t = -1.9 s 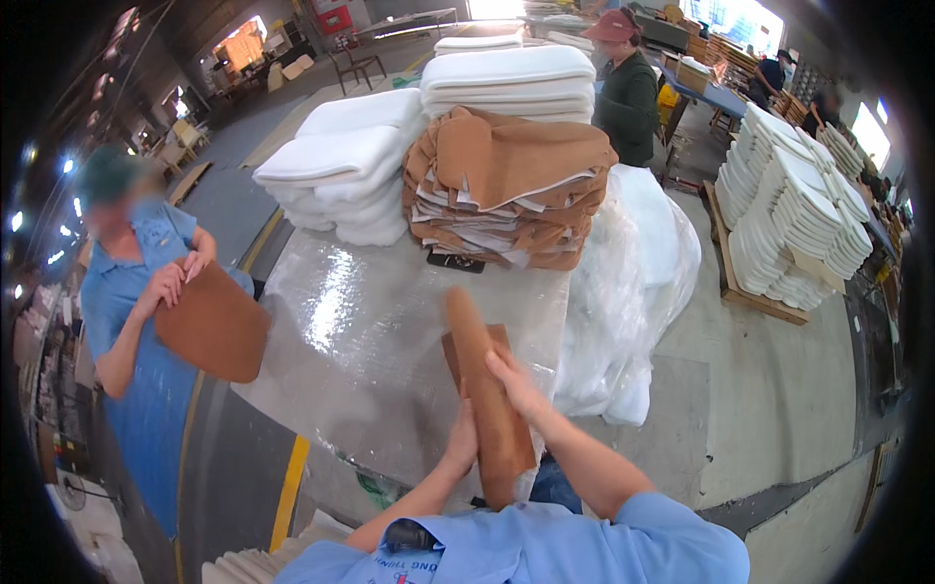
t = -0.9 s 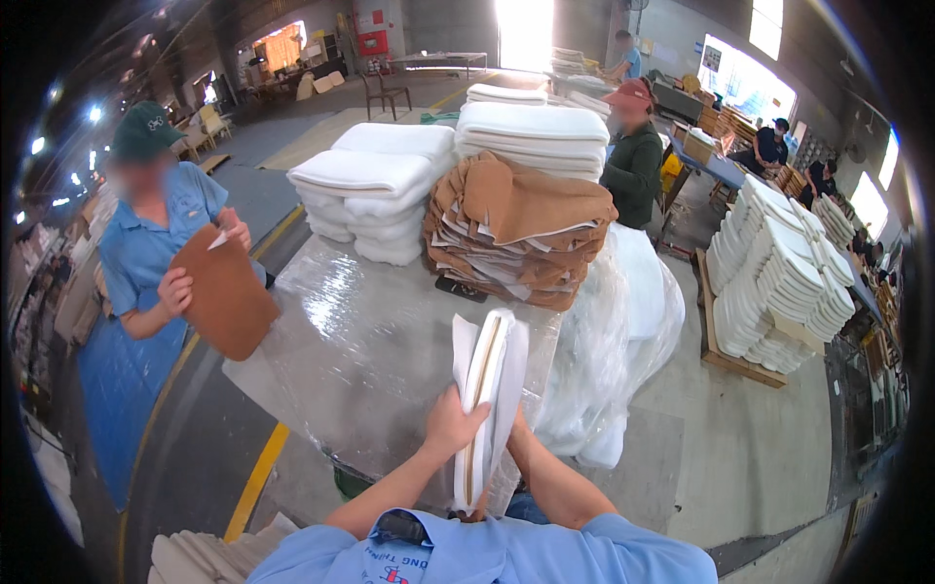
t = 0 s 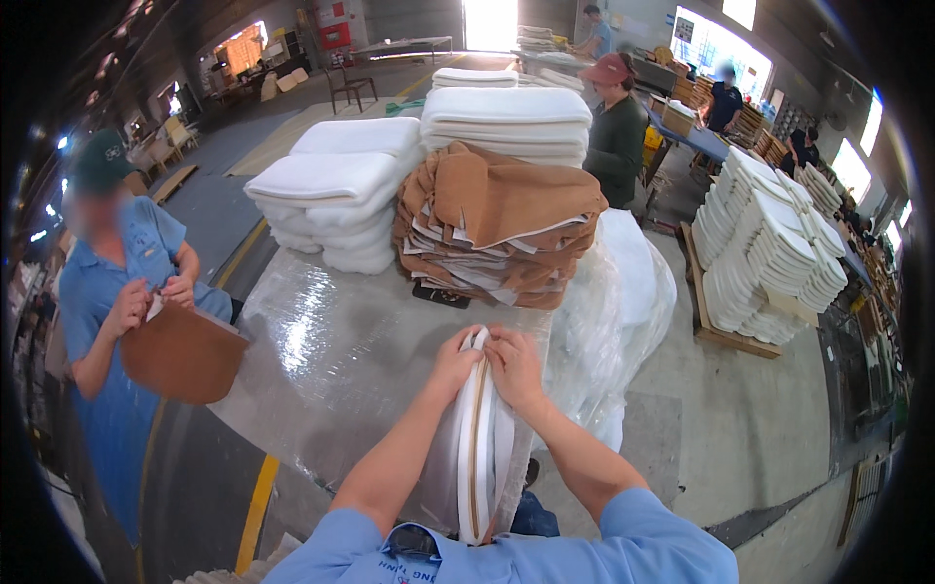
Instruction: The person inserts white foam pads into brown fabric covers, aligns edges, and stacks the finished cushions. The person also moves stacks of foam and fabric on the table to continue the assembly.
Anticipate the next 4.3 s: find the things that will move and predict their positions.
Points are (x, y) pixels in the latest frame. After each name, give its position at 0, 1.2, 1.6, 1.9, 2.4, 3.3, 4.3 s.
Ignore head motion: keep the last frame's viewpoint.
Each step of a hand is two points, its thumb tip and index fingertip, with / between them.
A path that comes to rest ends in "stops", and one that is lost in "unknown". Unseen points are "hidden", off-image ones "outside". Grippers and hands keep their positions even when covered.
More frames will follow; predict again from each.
foam cushion in brown fabric cover: (479, 431) (472, 417) (485, 406) (483, 398) (487, 393) (473, 394) (481, 375)
left hand: (478, 352)/(482, 327) (492, 331)/(495, 326) (483, 339)/(483, 339) (475, 345)/(476, 346) (478, 342)/(477, 343) (453, 283)/(463, 301) (476, 307)/(490, 315)
right hand: (490, 350)/(487, 344) (492, 336)/(490, 361) (492, 339)/(495, 361) (475, 368)/(487, 370) (522, 329)/(502, 342) (527, 291)/(489, 288) (513, 314)/(513, 295)

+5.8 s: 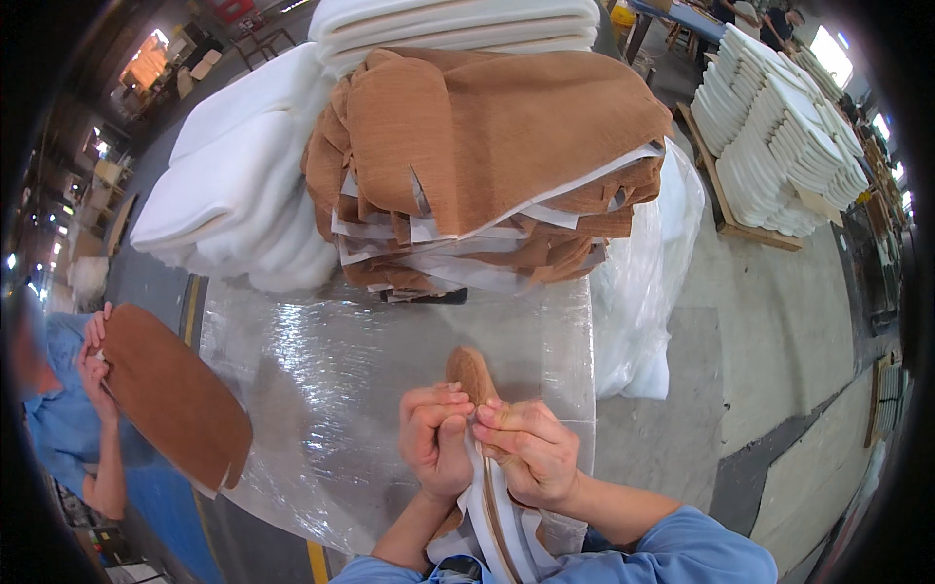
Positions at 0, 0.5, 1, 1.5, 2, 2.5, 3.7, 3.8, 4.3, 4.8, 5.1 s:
foam cushion in brown fabric cover: (488, 479) (474, 485) (485, 486) (460, 474) (452, 492) (510, 511) (549, 483) (541, 488) (527, 492) (520, 485) (524, 482)
left hand: (459, 413)/(464, 410) (431, 411)/(437, 408) (435, 398)/(442, 397) (409, 530)/(424, 516) (360, 565)/(357, 533) (399, 370)/(446, 387) (477, 389)/(470, 368) (469, 395)/(462, 376) (478, 409)/(478, 394) (467, 408)/(458, 395) (481, 418)/(477, 400)
right hand: (482, 448)/(481, 429) (490, 422)/(471, 407) (438, 372)/(432, 360) (431, 318)/(422, 310) (566, 351)/(555, 342) (573, 551)/(559, 557) (489, 358)/(489, 358) (484, 364)/(483, 367) (497, 388)/(495, 389) (475, 386)/(467, 377) (490, 393)/(487, 391)

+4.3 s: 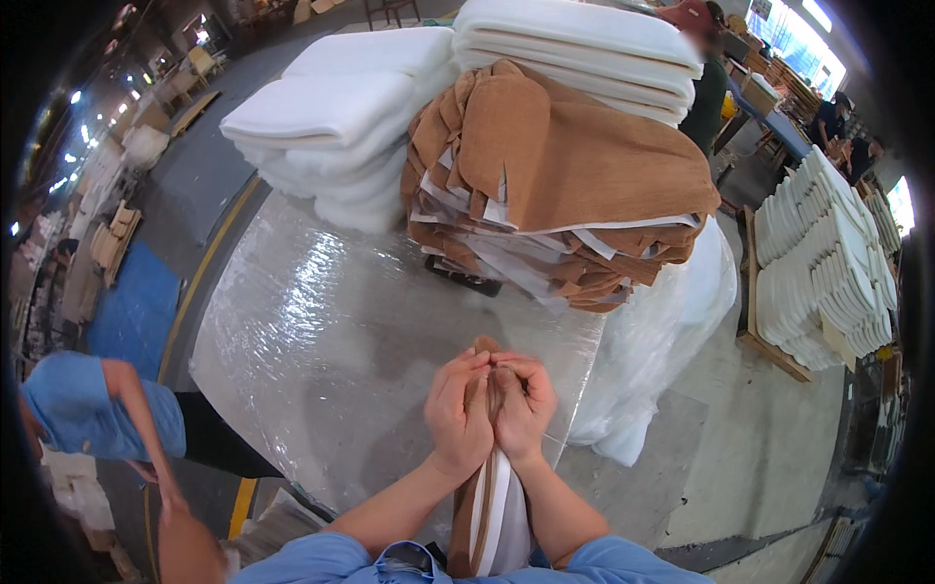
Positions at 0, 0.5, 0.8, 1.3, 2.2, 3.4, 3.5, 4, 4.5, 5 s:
foam cushion in brown fabric cover: (489, 467) (486, 458) (492, 456) (497, 440) (493, 435) (516, 421) (515, 419) (511, 424) (522, 427) (511, 439)
left hand: (480, 376)/(486, 363) (471, 372)/(467, 359) (478, 386)/(481, 369) (445, 385)/(463, 368) (462, 285)/(480, 276) (508, 376)/(513, 356) (510, 378)/(514, 360) (506, 395)/(510, 379) (519, 383)/(519, 365) (491, 337)/(527, 339)
right hand: (501, 368)/(498, 368) (484, 358)/(481, 347) (495, 368)/(493, 365) (581, 308)/(527, 316) (524, 305)/(506, 255) (519, 352)/(521, 351) (520, 355)/(523, 356) (516, 369)/(519, 368) (504, 327)/(494, 307) (555, 331)/(527, 298)

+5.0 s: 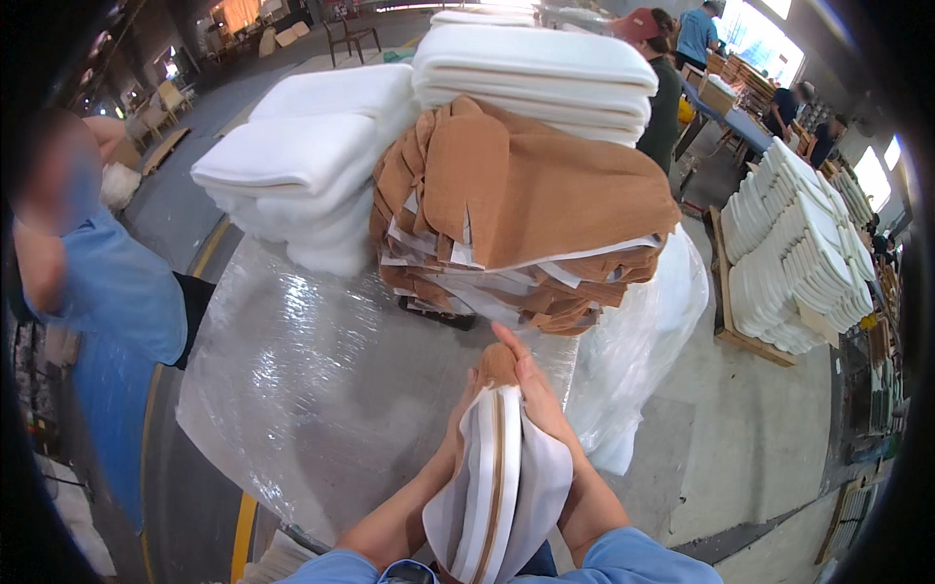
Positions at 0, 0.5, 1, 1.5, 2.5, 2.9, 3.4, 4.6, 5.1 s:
foam cushion in brown fabric cover: (497, 464) (489, 486) (379, 514) outside (416, 560) (456, 494) (468, 478) (459, 479) (455, 489)
left hand: (467, 369)/(502, 367) (430, 457)/(460, 351) (341, 552)/(310, 453) outside/(337, 563) outside (424, 471)/(443, 439) (443, 472)/(452, 451) (440, 396)/(453, 379) (426, 518)/(434, 506)
right hand: (526, 360)/(497, 329) (529, 480)/(520, 317) (419, 546)/(420, 477) outside/(367, 494) (486, 443)/(473, 409) (490, 451)/(475, 423) (502, 476)/(493, 442) (487, 396)/(477, 370) (474, 428)/(496, 387)

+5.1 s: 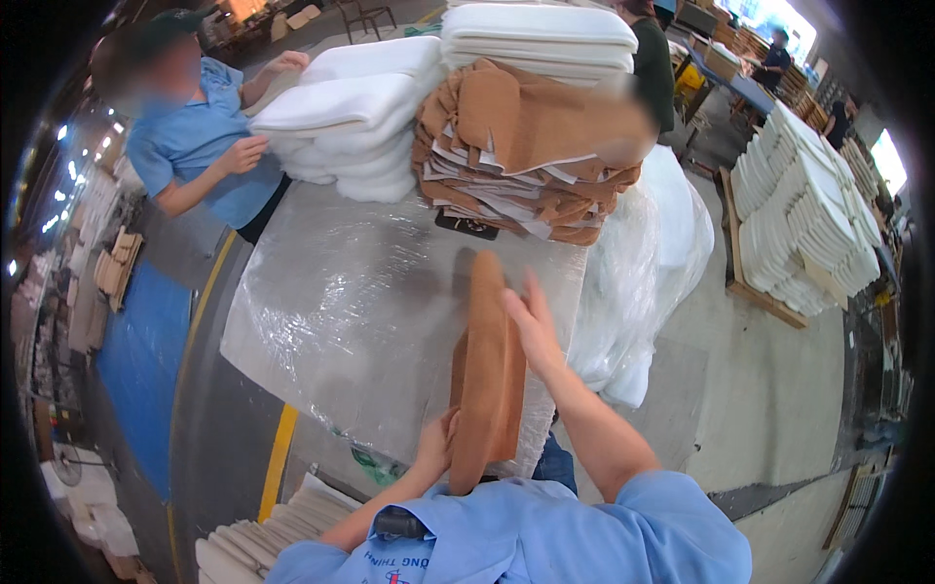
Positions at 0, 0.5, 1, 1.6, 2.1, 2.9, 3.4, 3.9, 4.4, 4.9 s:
foam cushion in brown fabric cover: (486, 372) (533, 384) (486, 388) (486, 380) (488, 387) (481, 374) (476, 373) (491, 373) (467, 372) (486, 375)
left hand: (460, 408)/(467, 402) (471, 439)/(460, 420) (458, 417)/(445, 380) (464, 403)/(462, 370) (406, 389)/(391, 390) (346, 370)/(369, 355) (365, 387)/(388, 383) (352, 381)/(376, 372) (371, 345)/(396, 353) (407, 371)/(422, 381)
right hand: (504, 300)/(521, 276) (593, 345)/(603, 325) (545, 402)/(560, 366) (481, 374)/(496, 332) (537, 393)/(564, 358) (451, 392)/(429, 359) (556, 379)/(558, 336) (570, 369)/(579, 334) (592, 358)/(547, 312) (583, 331)/(561, 287)

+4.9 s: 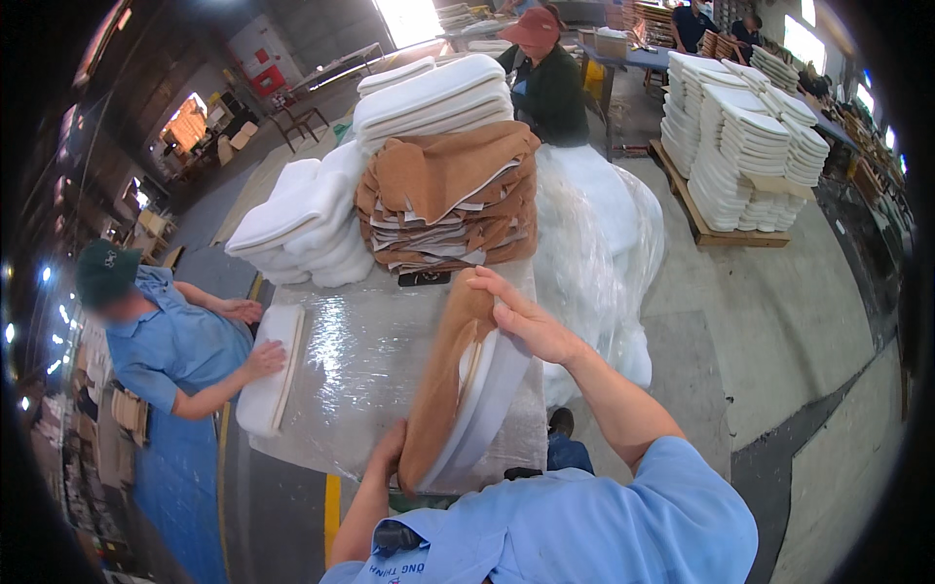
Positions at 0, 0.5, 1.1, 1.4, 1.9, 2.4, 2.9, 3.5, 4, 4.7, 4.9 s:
foam cushion in brown fabric cover: (460, 387) (477, 367) (491, 378) (486, 382) (479, 381) (460, 409) (458, 402) (457, 402) (453, 400) stops
left hand: (405, 414)/(423, 421) (392, 427)/(414, 420) (409, 446)/(412, 421) (422, 450)/(413, 422) (390, 422)/(380, 401) (389, 338)/(388, 315) (397, 337)/(397, 312) (401, 326)/(395, 316) (390, 329)/(391, 333) (392, 343)/(393, 344) (380, 341)/(386, 337)
right hand: (494, 307)/(470, 285) (523, 256)/(514, 254) (534, 267)/(524, 271) (534, 269)/(525, 273) (563, 298)/(546, 302) (545, 437)/(541, 459) (412, 325)/(415, 314) (412, 322)/(415, 322) (403, 323)/(407, 325) (401, 340)/(405, 342) (413, 321)/(415, 335)

